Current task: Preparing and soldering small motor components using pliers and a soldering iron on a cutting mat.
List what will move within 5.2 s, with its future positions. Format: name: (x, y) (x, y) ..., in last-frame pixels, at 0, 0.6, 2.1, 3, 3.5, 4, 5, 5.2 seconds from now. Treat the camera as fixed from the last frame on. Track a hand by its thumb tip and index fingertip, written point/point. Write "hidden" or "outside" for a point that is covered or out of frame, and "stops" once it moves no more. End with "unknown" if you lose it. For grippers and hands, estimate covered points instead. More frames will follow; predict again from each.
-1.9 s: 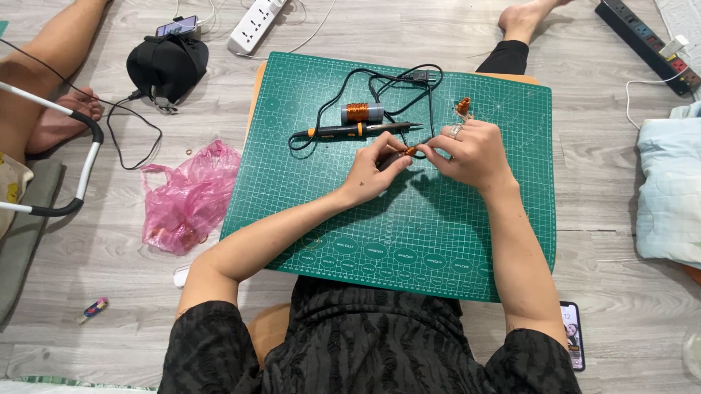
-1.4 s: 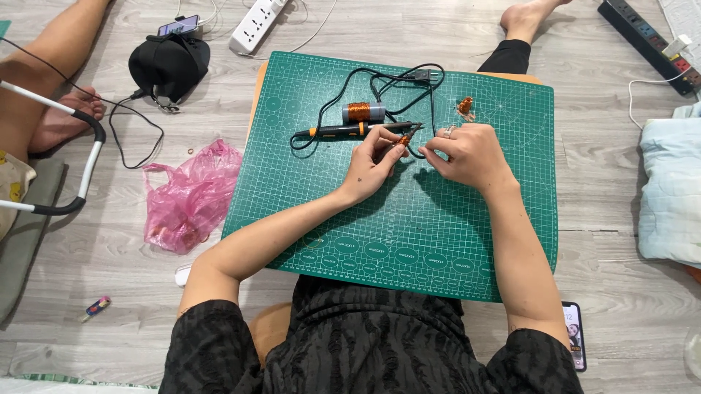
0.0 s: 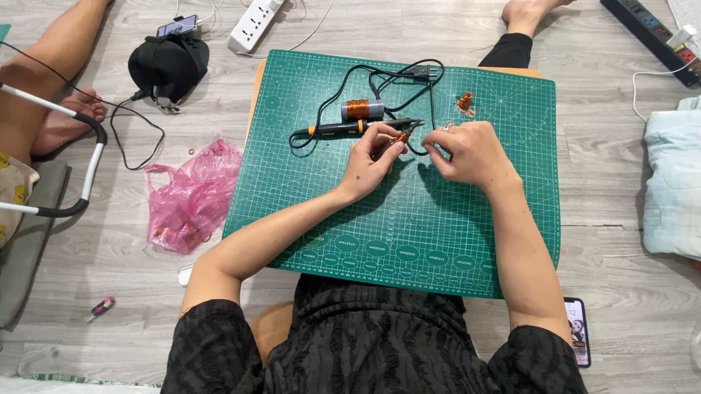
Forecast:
small pliers wrapped with copper wire: (402, 139) (404, 140) (406, 143) (409, 152) (410, 155) (410, 155) (406, 145) (417, 172)
left hand: (399, 143)/(400, 135) (402, 146)/(402, 137) (402, 147)/(404, 140) (409, 156)/(411, 148) (411, 159)/(413, 150) (412, 159)/(414, 149) (405, 147)/(409, 139) (416, 172)/(419, 164)
right hand: (431, 143)/(433, 146) (440, 141)/(425, 151) (435, 147)/(425, 155) (429, 152)/(439, 158) (433, 150)/(427, 149) (431, 146)/(430, 146) (427, 154)/(419, 154) (431, 159)/(429, 159)

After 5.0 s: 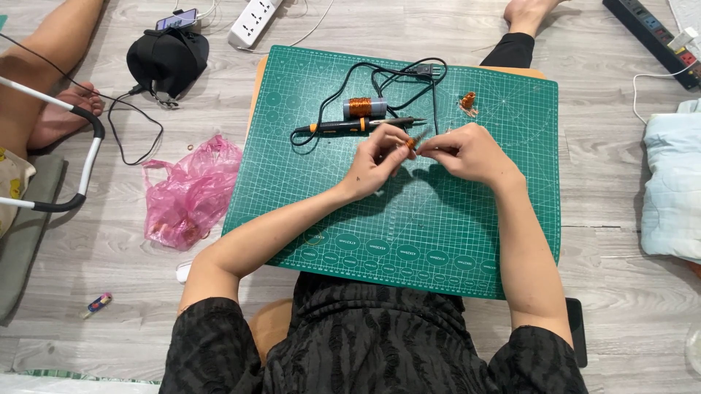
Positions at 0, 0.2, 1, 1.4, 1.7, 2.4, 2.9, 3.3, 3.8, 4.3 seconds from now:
small pliers wrapped with copper wire: (407, 143) (418, 170) (420, 174) (420, 175) (418, 168) (406, 141) (407, 143) stops
left hand: (407, 146)/(411, 138) (417, 170)/(421, 163) (417, 174)/(421, 147) (419, 176)/(422, 169) (416, 168)/(418, 162) (398, 139)/(401, 137) (399, 140)/(402, 139) (404, 146)/(406, 144) stops
right hand: (428, 152)/(420, 153) (433, 158)/(430, 157) (421, 146)/(436, 147) (419, 147)/(438, 149) (423, 146)/(442, 149) (436, 148)/(432, 147) (452, 159)/(430, 149) (450, 161)/(428, 147) (439, 159)/(433, 152) (443, 160)/(440, 157)

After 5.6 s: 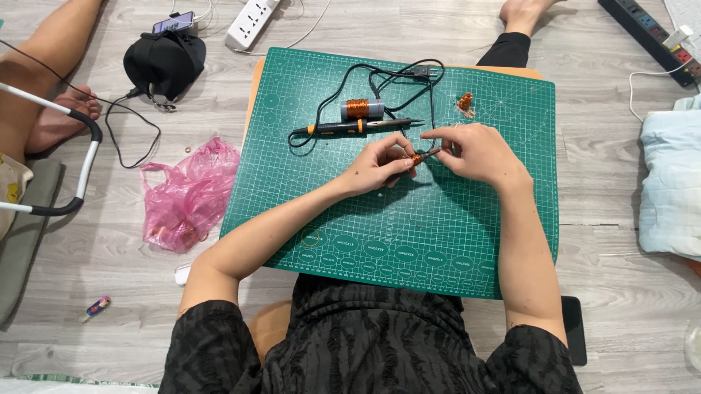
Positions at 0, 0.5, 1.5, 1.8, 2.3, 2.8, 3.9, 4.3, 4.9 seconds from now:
left hand: (408, 158)/(412, 155) (411, 162)/(412, 158) (415, 173)/(416, 164) (416, 177)/(417, 167) (413, 165)/(421, 157) (411, 160)/(419, 153) (412, 165)/(420, 157) stops
right hand: (443, 153)/(428, 139) (441, 158)/(433, 148) (439, 142)/(439, 144) (439, 139)/(439, 145) (450, 136)/(441, 127) (437, 143)/(436, 145) (456, 113)/(457, 122) (460, 112)/(462, 118) (447, 125)/(451, 117)

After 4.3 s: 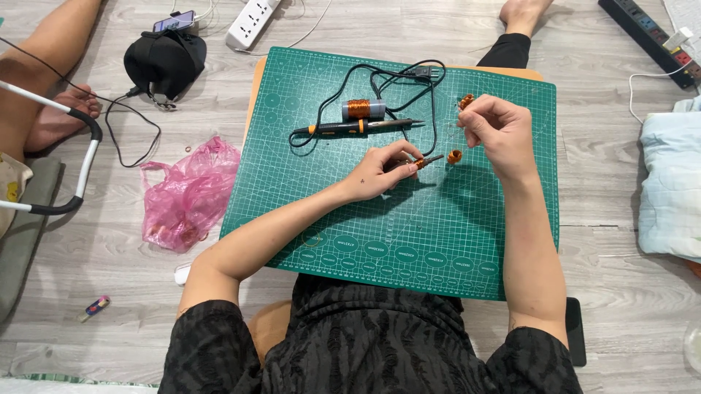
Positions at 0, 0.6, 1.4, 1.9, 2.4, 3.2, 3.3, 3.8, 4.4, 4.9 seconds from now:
right hand: (461, 111)/(462, 118) (447, 124)/(452, 116) (439, 142)/(441, 139) (441, 144)/(444, 142) (440, 135)/(446, 138) (443, 123)/(444, 131) (442, 123)/(443, 130) (440, 122)/(430, 124) (438, 122)/(437, 126) (435, 123)/(440, 123)

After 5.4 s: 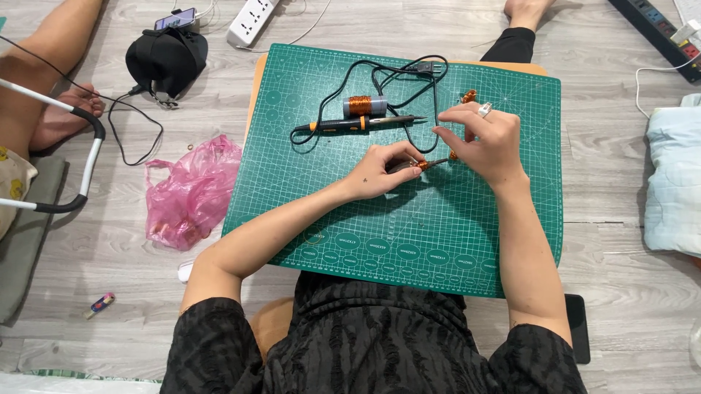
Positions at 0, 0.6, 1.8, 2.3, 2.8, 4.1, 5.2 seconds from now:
small pliers wrapped with copper wire: (419, 166) (421, 167) (420, 168) (419, 170) (418, 166) (408, 150) (401, 134)
left hand: (418, 169)/(422, 161) (418, 170)/(422, 162) (418, 173)/(421, 164) (419, 176)/(421, 166) (417, 169)/(422, 160) (411, 155)/(411, 145) (400, 139)/(401, 129)
right hand: (438, 118)/(439, 117) (435, 121)/(437, 129) (426, 135)/(457, 141) (425, 137)/(464, 150) (429, 136)/(467, 150) (440, 149)/(432, 164) (421, 157)/(421, 165)

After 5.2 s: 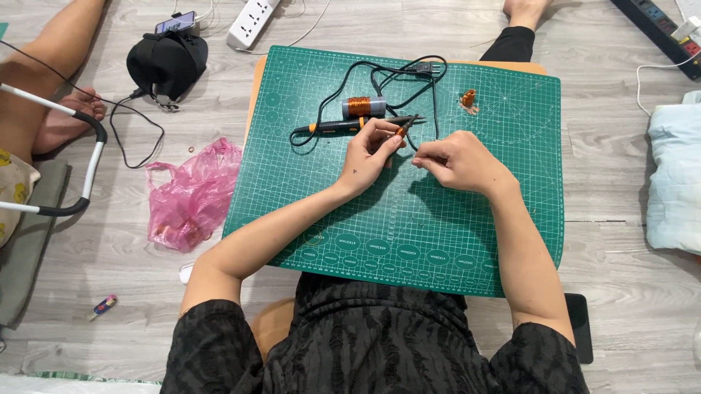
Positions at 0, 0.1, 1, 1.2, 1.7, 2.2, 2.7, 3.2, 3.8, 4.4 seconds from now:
small pliers wrapped with copper wire: (400, 134) (400, 133) (420, 181) (419, 182) (423, 186) (419, 180) (419, 181) (418, 179) (418, 190) (418, 190)
left hand: (399, 138)/(400, 129) (397, 137)/(399, 128) (423, 186)/(426, 177) (422, 185)/(423, 179) (423, 187)/(421, 181) (422, 185)/(418, 172) (422, 185)/(419, 170) (420, 174)/(419, 156) (412, 163)/(423, 162) (409, 163)/(413, 164)
right hand: (420, 156)/(420, 165) (422, 157)/(418, 163) (432, 160)/(432, 160) (430, 158)/(431, 156) (429, 155)/(432, 154) (424, 158)/(426, 155) (425, 160)/(424, 156) (421, 166)/(424, 162) (416, 167)/(416, 155) (423, 169)/(401, 143)

